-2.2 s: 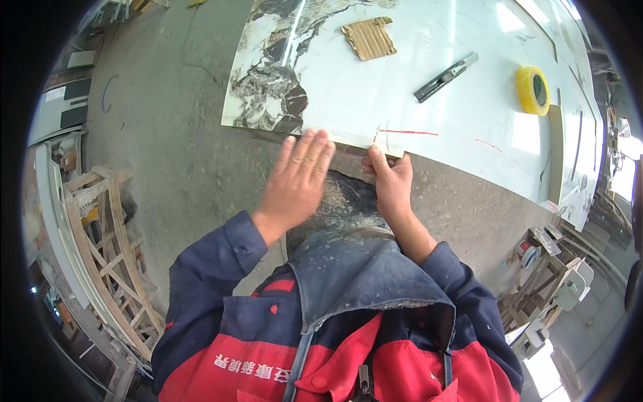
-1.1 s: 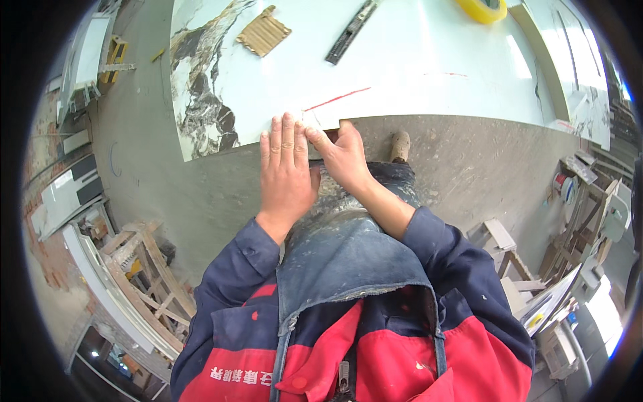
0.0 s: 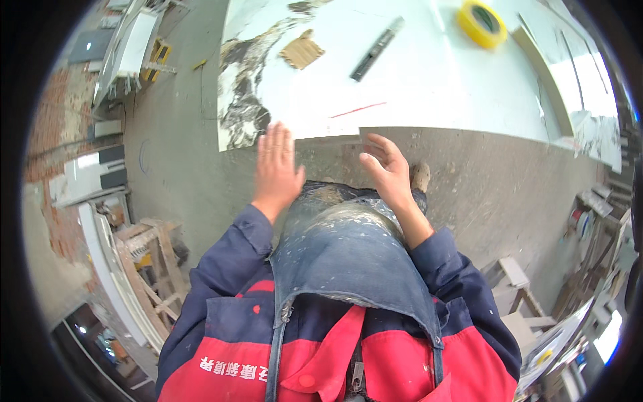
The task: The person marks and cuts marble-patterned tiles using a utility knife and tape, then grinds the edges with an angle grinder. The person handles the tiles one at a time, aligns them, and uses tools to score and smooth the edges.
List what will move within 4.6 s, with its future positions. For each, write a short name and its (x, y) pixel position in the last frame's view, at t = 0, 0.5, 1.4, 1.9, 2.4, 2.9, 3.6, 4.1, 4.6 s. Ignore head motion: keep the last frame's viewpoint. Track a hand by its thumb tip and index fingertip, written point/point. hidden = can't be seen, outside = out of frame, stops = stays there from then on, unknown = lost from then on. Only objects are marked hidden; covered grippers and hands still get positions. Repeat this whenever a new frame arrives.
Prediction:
dark-veined marble tile with red numbers: (316, 141) (302, 139) (304, 139) (305, 139) (306, 143) (303, 141) (301, 141) (298, 140) (324, 134)
left hand: (300, 165)/(287, 127) (254, 156)/(258, 148) (263, 144)/(267, 137) (263, 144)/(268, 136) (258, 149)/(263, 143) (256, 147)/(261, 141) (249, 147)/(255, 137) (244, 152)/(248, 140) (244, 175)/(245, 149)
right hand: (362, 156)/(370, 135) (372, 122)/(377, 120) (391, 122)/(394, 117) (377, 124)/(383, 118) (373, 127)/(376, 123) (372, 125)/(370, 121) (378, 126)/(378, 120) (381, 124)/(383, 121) (392, 122)/(391, 118)

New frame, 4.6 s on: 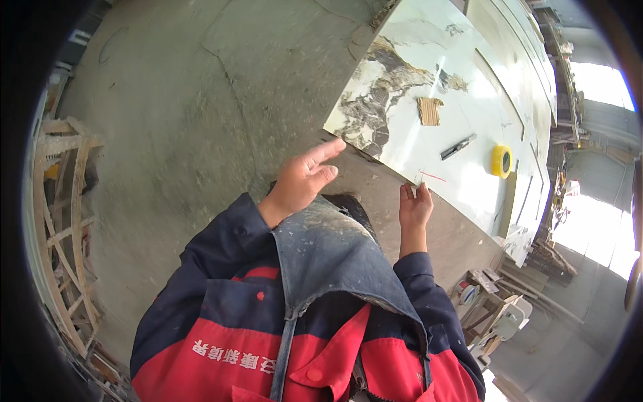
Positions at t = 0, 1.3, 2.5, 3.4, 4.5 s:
yellow tape roll: (501, 161) (501, 161) (501, 161) (501, 161) (514, 186)
dark-veined marble tile with red numbers: (374, 162) hidden (346, 187) (407, 153) (442, 164)
left hand: (333, 168)/(334, 140) (315, 123)/(296, 97) (332, 228)/(355, 200) (399, 132)/(401, 124) (459, 147)/(463, 138)
right hand: (424, 185)/(421, 180) (419, 207)/(417, 202) (392, 208)/(382, 195) (417, 132)/(423, 113) (504, 192)/(503, 186)

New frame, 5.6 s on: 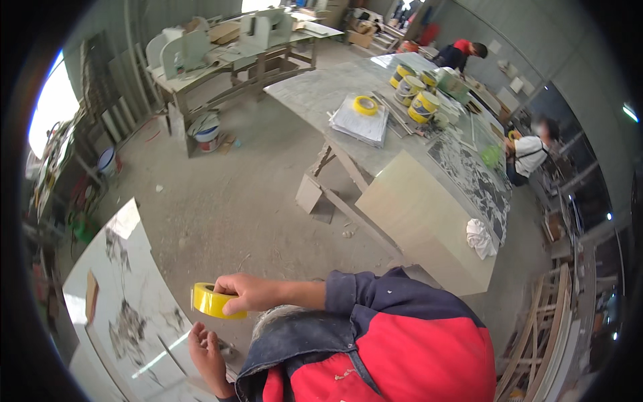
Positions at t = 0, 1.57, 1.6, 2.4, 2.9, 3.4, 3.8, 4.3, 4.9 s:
yellow tape roll: (216, 300) (112, 122) (108, 127) (60, 155) (59, 137) (56, 139) (44, 167) (45, 185) (43, 228)
white marble tile with thin grey veins: hidden (45, 160) (45, 160) (45, 160) (45, 160) (43, 169) (50, 195) (97, 230) (119, 257)
left hand: (211, 333)/(199, 322) (123, 224)/(119, 246) (123, 223)/(120, 245) (83, 240)/(88, 252) (50, 181)/(53, 181) (46, 180)/(47, 183) (61, 190)/(62, 199) (108, 209)/(112, 218) (124, 230)/(128, 238)
right hand: (228, 311)/(218, 300) (118, 127)/(117, 132) (115, 131)/(114, 136) (64, 156)/(65, 160) (64, 135)/(65, 137) (56, 133)/(56, 141) (42, 159)/(42, 171) (41, 180)/(44, 190) (39, 228)/(44, 236)

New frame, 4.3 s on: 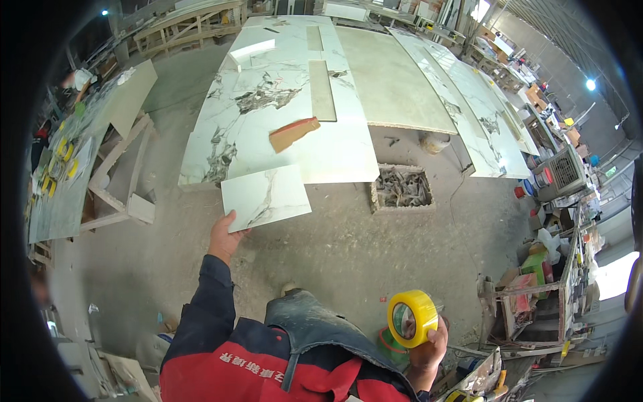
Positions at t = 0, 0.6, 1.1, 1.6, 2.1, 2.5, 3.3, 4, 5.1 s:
yellow tape roll: (412, 318) (379, 196) (312, 170) (279, 181) (277, 189) (312, 194) (334, 196) stops
white marble tile with thin grey veins: (265, 198) (263, 179) (265, 179) (262, 169) stops
left hand: (234, 209)/(242, 207) (231, 185)/(238, 186) (226, 189)/(234, 191) (250, 171)/(261, 174) (252, 186)/(254, 189) (238, 196)/(239, 199) (227, 190)/(223, 187) (225, 197)/(226, 197) (227, 196)/(221, 196)
right hand: (432, 332)/(423, 314) (401, 200)/(387, 193) (331, 170)/(324, 172) (298, 177)/(289, 179) (282, 190)/(288, 191) (311, 197)/(323, 195) (325, 191)/(343, 196) stops

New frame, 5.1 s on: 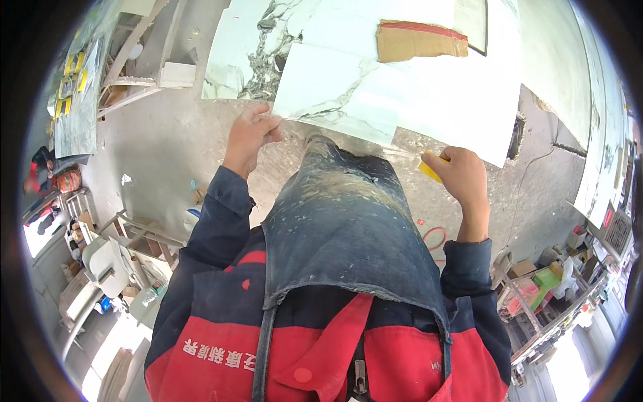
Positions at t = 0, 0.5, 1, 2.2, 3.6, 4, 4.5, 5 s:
left hand: (275, 118)/(267, 108) (277, 118)/(272, 108) (276, 115)/(271, 108) (272, 113)/(271, 108) (375, 170)/(386, 137) (321, 145)/(320, 111) (277, 131)/(260, 117) (331, 119)/(337, 119)
right hand: (428, 157)/(445, 170) (429, 157)/(445, 169) (427, 157)/(443, 169) (424, 155)/(440, 167) (419, 153)/(437, 164) (418, 152)/(436, 163) (421, 154)/(440, 167) (428, 145)/(450, 152)

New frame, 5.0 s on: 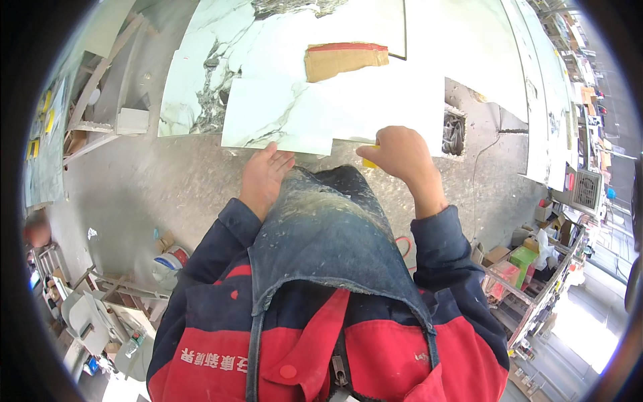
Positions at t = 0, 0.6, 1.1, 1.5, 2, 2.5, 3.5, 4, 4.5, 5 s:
yellow tape roll: (372, 159) (372, 114) (374, 123) (371, 124) (370, 125) (380, 129) (367, 120) stops
left hand: (273, 144)/(279, 144) (281, 146)/(290, 145) (311, 183)/(318, 145) (325, 184)/(341, 145) (317, 183)/(328, 139) (230, 185)/(202, 150) unknown
right hand: (363, 149)/(385, 152) (374, 124)/(386, 119) (381, 128)/(386, 124) (375, 130)/(382, 118) (373, 131)/(380, 114) (364, 124)/(374, 97) (123, 75)/(129, 68) outside outside outside

